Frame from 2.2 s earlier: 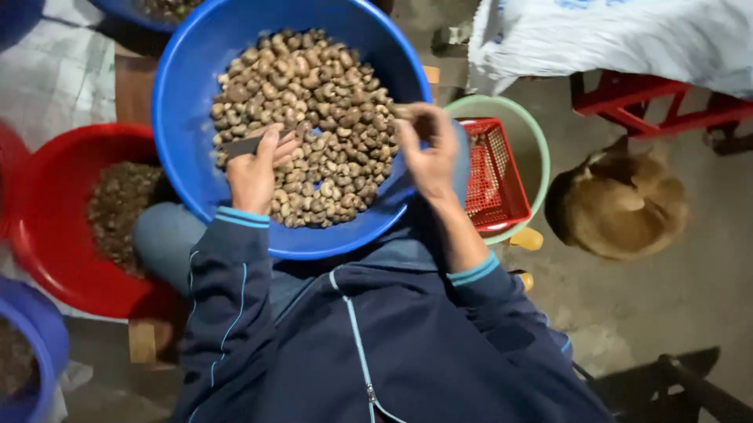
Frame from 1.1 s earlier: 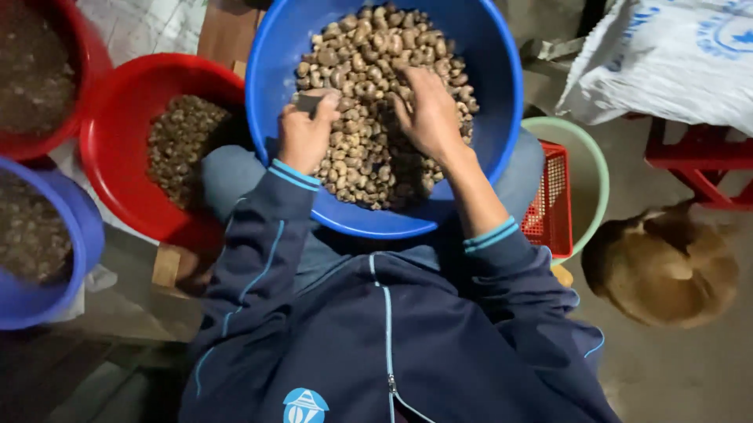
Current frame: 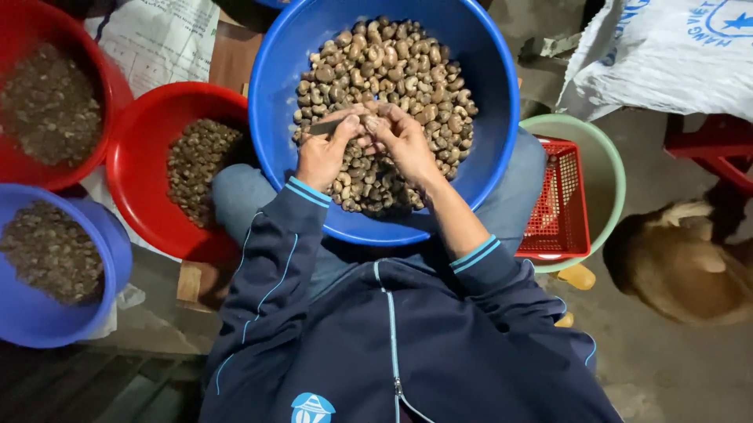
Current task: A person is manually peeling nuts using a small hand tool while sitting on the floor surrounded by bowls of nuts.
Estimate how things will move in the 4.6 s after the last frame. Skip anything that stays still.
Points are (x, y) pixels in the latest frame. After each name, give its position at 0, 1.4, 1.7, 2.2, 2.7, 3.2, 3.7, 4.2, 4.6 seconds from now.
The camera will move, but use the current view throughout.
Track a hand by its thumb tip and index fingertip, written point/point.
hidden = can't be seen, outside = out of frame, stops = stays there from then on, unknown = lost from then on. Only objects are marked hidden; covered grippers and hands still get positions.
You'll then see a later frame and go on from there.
small dark peeling knife: (331, 127) (331, 121) (331, 121) (331, 123) (329, 123) (317, 127) stops
cashew nut: (366, 118) (370, 120) (372, 119) (367, 121) (371, 123) (552, 121) hidden hidden hidden
left hand: (355, 119)/(360, 111) (359, 115)/(363, 109) (360, 119)/(363, 112) (359, 119)/(360, 113) (360, 117)/(364, 110) (337, 119)/(343, 113) (337, 120)/(340, 114) (330, 120)/(334, 110) (335, 121)/(341, 108)
right hand: (371, 121)/(369, 104) (371, 128)/(379, 115) (377, 122)/(374, 117) (370, 126)/(372, 108) (363, 134)/(378, 114) (541, 128)/(569, 114) (558, 165)/(575, 156) (364, 140)/(357, 115) (368, 124)/(370, 108)

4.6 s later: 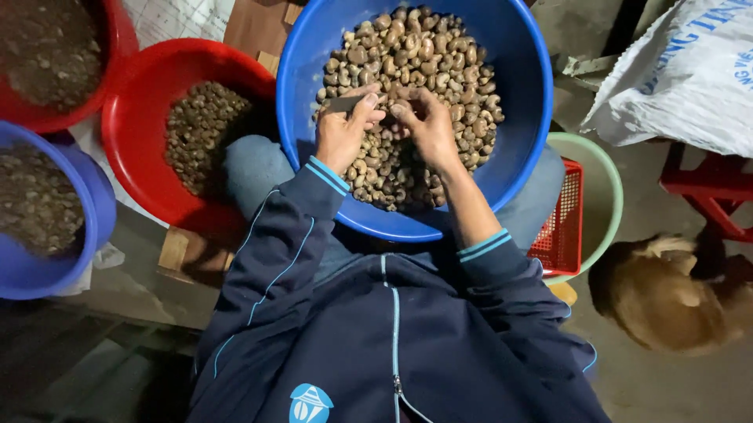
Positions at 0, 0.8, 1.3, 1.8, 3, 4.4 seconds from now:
large blue basin of cashews: (414, 106) (414, 106) (414, 106) (414, 106) (436, 119) (418, 99)
small dark peeling knife: (346, 103) (357, 103) (334, 97) (315, 98) (237, 74) (229, 82)
left hand: (371, 97)/(377, 86) (386, 98)/(394, 89) (359, 90)/(365, 78) (342, 83)/(349, 73) (275, 63)/(281, 62) (257, 68)/(264, 65)
right hand: (399, 109)/(402, 93) (409, 108)/(411, 91) (586, 181)/(582, 176) (563, 154)/(572, 143) (615, 117)/(590, 112) (580, 92)/(586, 86)

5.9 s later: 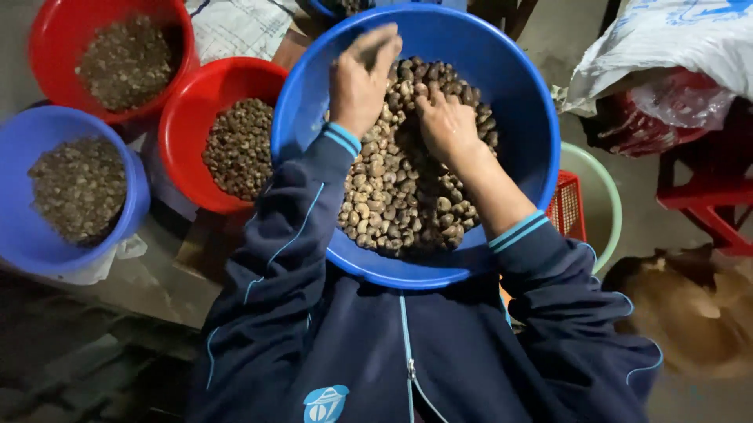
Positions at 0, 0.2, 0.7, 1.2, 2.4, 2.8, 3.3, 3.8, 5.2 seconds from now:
small dark peeling knife: (369, 54) (383, 67) (383, 76) (382, 77) (385, 72) (373, 64) (372, 64) (370, 63) (376, 78)
left hand: (396, 50)/(396, 32) (412, 61)/(414, 51) (417, 78)/(425, 66) (416, 79)/(422, 60) (418, 75)/(424, 63) (408, 65)/(415, 52) (404, 67)/(414, 71) (400, 60)/(407, 53) (412, 79)/(421, 65)
right hand: (428, 114)/(423, 86) (423, 114)/(424, 104) (436, 78)/(422, 66) (435, 79)/(428, 70) (432, 86)/(429, 58) (527, 79)/(540, 57) (564, 215)/(568, 207) (491, 94)/(477, 74) (431, 82)/(426, 59)

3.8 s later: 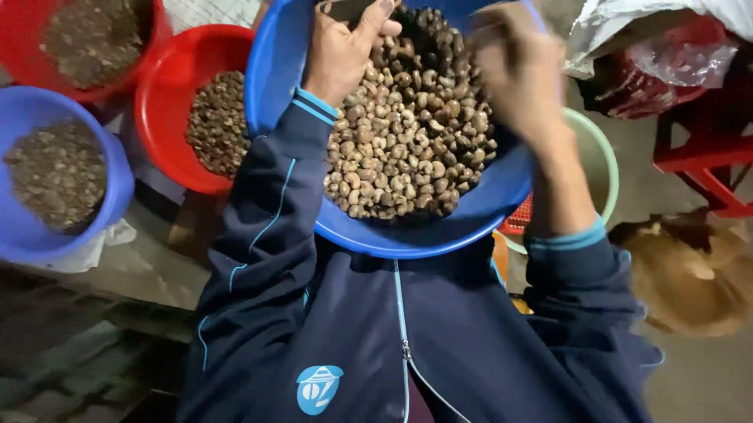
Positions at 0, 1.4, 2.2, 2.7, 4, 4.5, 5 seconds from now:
small dark peeling knife: (351, 8) (358, 26) (358, 18) (362, 18) (368, 38) (368, 37) (362, 37)
cashew nut: hidden hidden hidden hidden (430, 30) (422, 33) (415, 36)
left hand: (385, 3)/outside (400, 26)/(409, 9) (392, 15)/(401, 2) (397, 17)/(404, 15) (403, 37)/(417, 29) (403, 36)/(413, 23) (399, 34)/(407, 20)
right hand: (488, 43)/(474, 19) (421, 31)/(415, 3) (580, 103)/(593, 88) (601, 112)/(612, 102) (430, 37)/(426, 11) (414, 44)/(424, 18) (405, 51)/(424, 34)

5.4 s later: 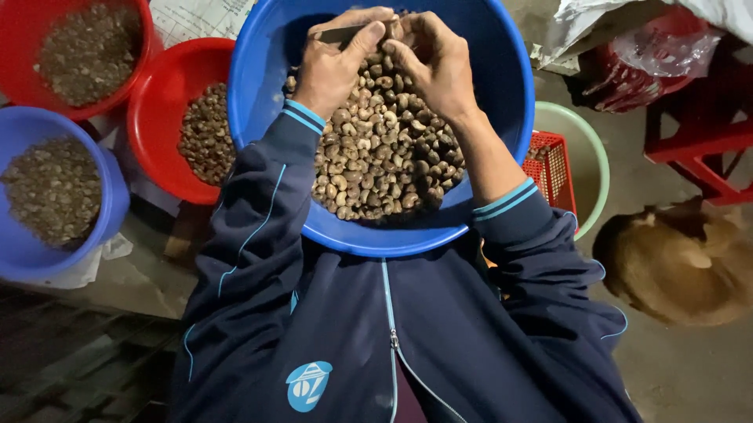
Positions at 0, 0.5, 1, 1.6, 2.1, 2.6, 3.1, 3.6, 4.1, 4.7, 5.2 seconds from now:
left hand: (381, 31)/(388, 14) (373, 20)/(379, 2) (376, 23)/(380, 5) (374, 27)/(381, 19) (378, 18)/(384, 4) (371, 15)/(376, 4) (379, 18)/(385, 9) (379, 21)/(387, 11) (379, 25)/(387, 14) (376, 20)/(379, 6) (368, 22)/(376, 9)
right hand: (389, 46)/(397, 30) (494, 15)/outside (555, 162)/(551, 160) (435, 68)/(428, 41) (393, 66)/(376, 42) (401, 35)/(397, 11) (397, 31)/(398, 19) (400, 33)/(402, 21) (398, 35)/(405, 19) (399, 43)/(404, 17) (578, 78)/(582, 74)

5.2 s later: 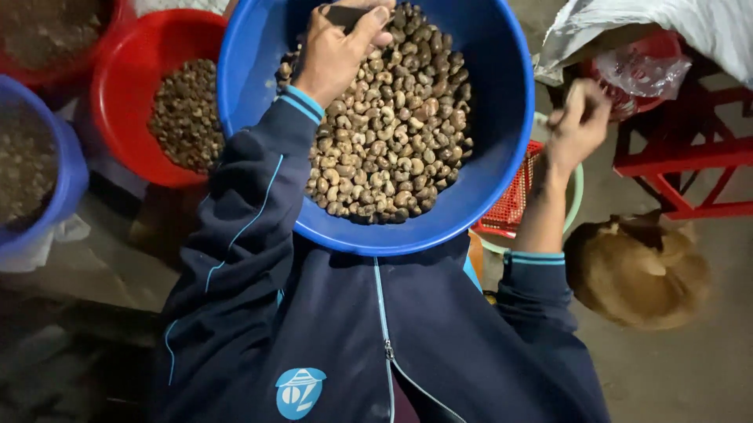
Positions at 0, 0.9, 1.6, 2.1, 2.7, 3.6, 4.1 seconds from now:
right hand: (579, 88)/(582, 84) (441, 39)/(437, 8) (404, 33)/(411, 43) (409, 25)/(400, 18) (417, 18)/(406, 15) (401, 36)/(409, 17) (402, 31)/(406, 22)

